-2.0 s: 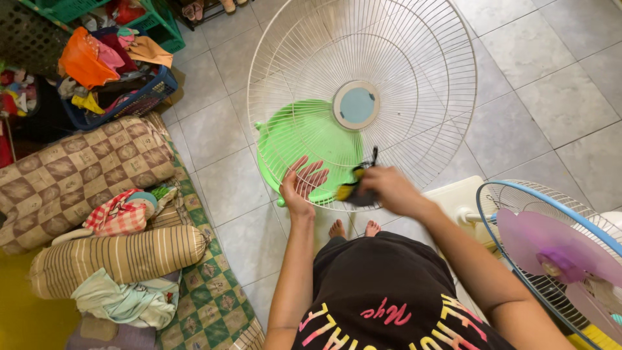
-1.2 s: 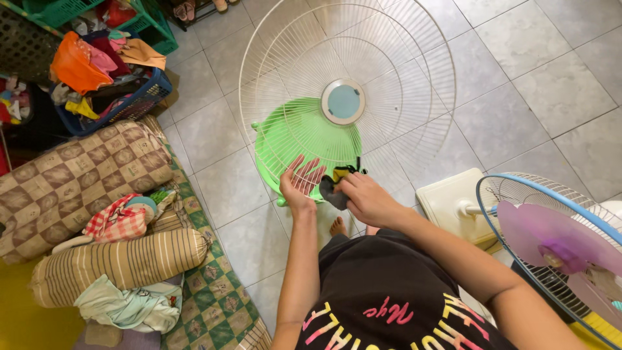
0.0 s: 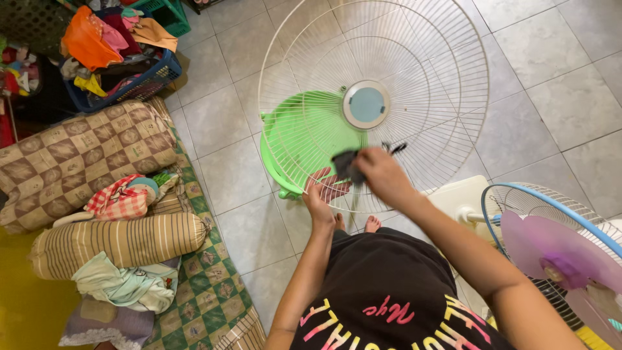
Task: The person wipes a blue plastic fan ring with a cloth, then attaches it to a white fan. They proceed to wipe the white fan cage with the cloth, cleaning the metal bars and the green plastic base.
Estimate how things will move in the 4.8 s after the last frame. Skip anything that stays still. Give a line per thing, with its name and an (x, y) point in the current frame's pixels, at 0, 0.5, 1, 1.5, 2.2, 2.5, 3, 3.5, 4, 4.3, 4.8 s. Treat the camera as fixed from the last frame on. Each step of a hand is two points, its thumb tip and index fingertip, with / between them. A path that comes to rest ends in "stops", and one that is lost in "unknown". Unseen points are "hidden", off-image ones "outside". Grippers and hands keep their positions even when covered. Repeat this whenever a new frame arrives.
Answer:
white wire fan cage: (367, 103) (385, 105) (377, 100) (373, 99) (378, 109) (390, 118) (382, 113) (400, 116) (388, 129) (373, 123) (383, 124)
gray and yellow cloth: (350, 165) (355, 142) (372, 154) (355, 182) (387, 150) (398, 125) (392, 117) (355, 105) (386, 83) (388, 158) (335, 167)
left hand: (318, 183)/(327, 168) (319, 182)/(329, 166) (311, 174)/(322, 161) (308, 173)/(319, 159) (315, 183)/(326, 169) (321, 197)/(330, 179) (315, 192)/(315, 168) (330, 196)/(325, 165) (323, 200)/(318, 171) (316, 196)/(310, 168) (320, 192)/(316, 169)
right hand: (364, 169)/(358, 158) (365, 159)/(351, 137) (367, 184)/(361, 160) (372, 204)/(364, 194) (379, 175)/(381, 155) (386, 150)/(390, 130) (393, 132)/(394, 118) (362, 120)/(352, 109) (392, 98)/(385, 84) (391, 172)/(382, 162) (339, 185)/(324, 178)

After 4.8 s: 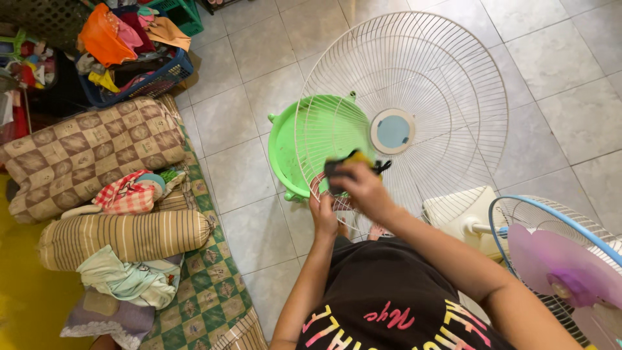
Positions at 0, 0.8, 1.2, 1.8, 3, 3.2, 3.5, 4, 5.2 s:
white wire fan cage: (395, 129) (354, 119) (367, 102) (368, 112) (380, 122) (379, 127) (375, 130) (370, 111) (376, 108)
gray and yellow cloth: (345, 170) (381, 192) (374, 187) (414, 167) (393, 186) (425, 170) (412, 184) (367, 183) (437, 135)
left hand: (328, 194)/(324, 171) (305, 192)/(300, 169) (302, 176)/(297, 152) (294, 172)/(292, 148) (299, 166)/(300, 140) (301, 166)/(302, 140) (301, 165)/(298, 141) (324, 186)/(326, 167) (309, 182)/(315, 161)
right hand: (347, 188)/(333, 180) (383, 202)/(376, 194) (382, 188)/(373, 187) (418, 171)/(415, 164) (393, 212)/(388, 202) (412, 192)/(411, 182) (409, 211)/(400, 205) (363, 211)/(362, 195) (412, 163)/(413, 148)

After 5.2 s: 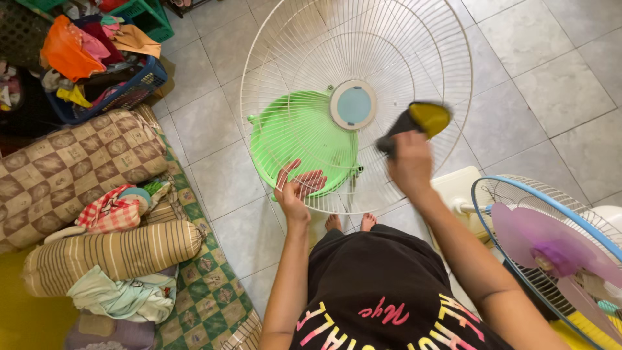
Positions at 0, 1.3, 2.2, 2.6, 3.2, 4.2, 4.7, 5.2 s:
white wire fan cage: (354, 103) (350, 115) (352, 106) (345, 102) (336, 92) (343, 98) (347, 125) (377, 120)
gray and yellow cloth: (416, 124) (398, 167) (402, 137) (404, 145) (351, 169) (347, 168) (409, 150) (364, 163)
left hand: (294, 184)/(298, 162) (279, 172)/(287, 155) (288, 173)/(294, 152) (286, 172)/(291, 152) (285, 171)/(287, 150) (325, 172)/(318, 157) (288, 185)/(292, 168) (303, 187)/(307, 165)
right hand: (394, 155)/(394, 140) (418, 170)/(408, 148) (416, 158)/(404, 149) (419, 137)/(426, 129) (354, 195)/(348, 188) (342, 190)/(340, 186) (411, 145)/(427, 147) (339, 186)/(334, 176)

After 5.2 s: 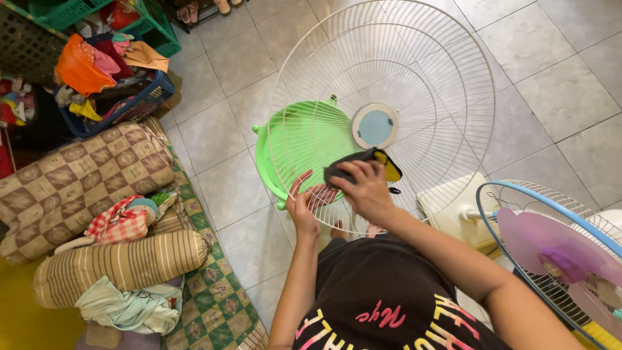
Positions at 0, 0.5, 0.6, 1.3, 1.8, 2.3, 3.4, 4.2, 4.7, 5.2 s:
white wire fan cage: (376, 124) (378, 122) (380, 124) (357, 105) (355, 104) (349, 107) (334, 113) (353, 115) (337, 113) (332, 114)
gray and yellow cloth: (364, 167) (362, 162) (353, 167) (393, 159) (370, 174) (358, 189) (352, 176) (386, 135) (407, 137) (391, 159)
left hand: (305, 192)/(309, 171) (312, 192)/(315, 170) (311, 192)/(313, 170) (291, 181)/(294, 158) (290, 178)/(290, 156) (286, 174)/(283, 156) (293, 187)/(293, 171) (298, 194)/(299, 171) (282, 190)/(283, 169) (279, 189)/(281, 170)
right hand: (341, 190)/(335, 181) (354, 176)/(351, 163) (335, 187)/(331, 174) (388, 176)/(382, 178) (358, 197)/(352, 195) (341, 223)/(336, 203) (348, 201)/(340, 190) (386, 153)/(379, 148) (407, 150)/(398, 143) (389, 178)/(381, 177)

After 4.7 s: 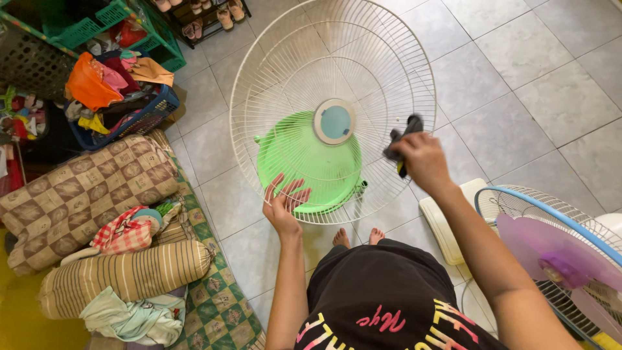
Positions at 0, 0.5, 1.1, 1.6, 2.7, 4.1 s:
white wire fan cage: (334, 120) (329, 121) (329, 116) (335, 127) (352, 124) (337, 125)
gray and yellow cloth: (403, 142) (389, 164) (392, 159) (416, 168) (343, 183) (363, 198)
left hand: (282, 196)/(283, 175) (279, 195)/(280, 176) (274, 188)/(275, 167) (253, 176)/(256, 160) (314, 206)/(311, 183) (297, 194)/(300, 178)
right hand: (404, 155)/(395, 148) (387, 183)/(380, 182) (398, 159)/(399, 149) (416, 150)/(415, 147) (342, 202)/(332, 190) (348, 220)/(341, 205)

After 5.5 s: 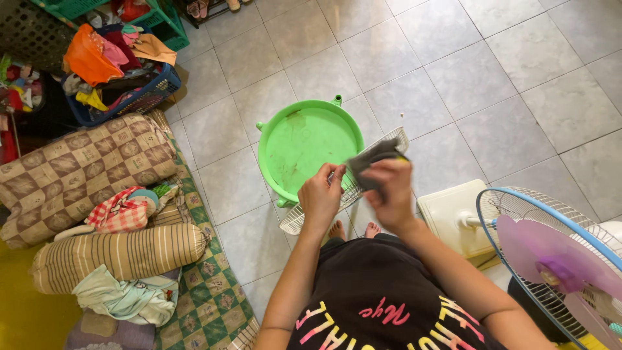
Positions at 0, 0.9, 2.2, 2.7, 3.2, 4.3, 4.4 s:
white wire fan cage: (346, 185) (347, 178) (363, 176) (361, 171) (363, 178) stops
gray and yellow cloth: (374, 164) (363, 166) (401, 149) (415, 139) (387, 162) (426, 142) (426, 150)
left hand: (344, 166)/(341, 173) (345, 174)/(338, 183) (343, 177)/(337, 188) (328, 182)/(322, 195) (346, 176)/(341, 185) (323, 183)/(317, 195) (319, 181)/(313, 195)
right hand: (362, 189)/(370, 173) (361, 169)/(374, 162) (392, 141)/(387, 126) (416, 117)/(407, 103) (381, 137)/(383, 130) (420, 117)/(417, 115) (420, 122)/(417, 123)

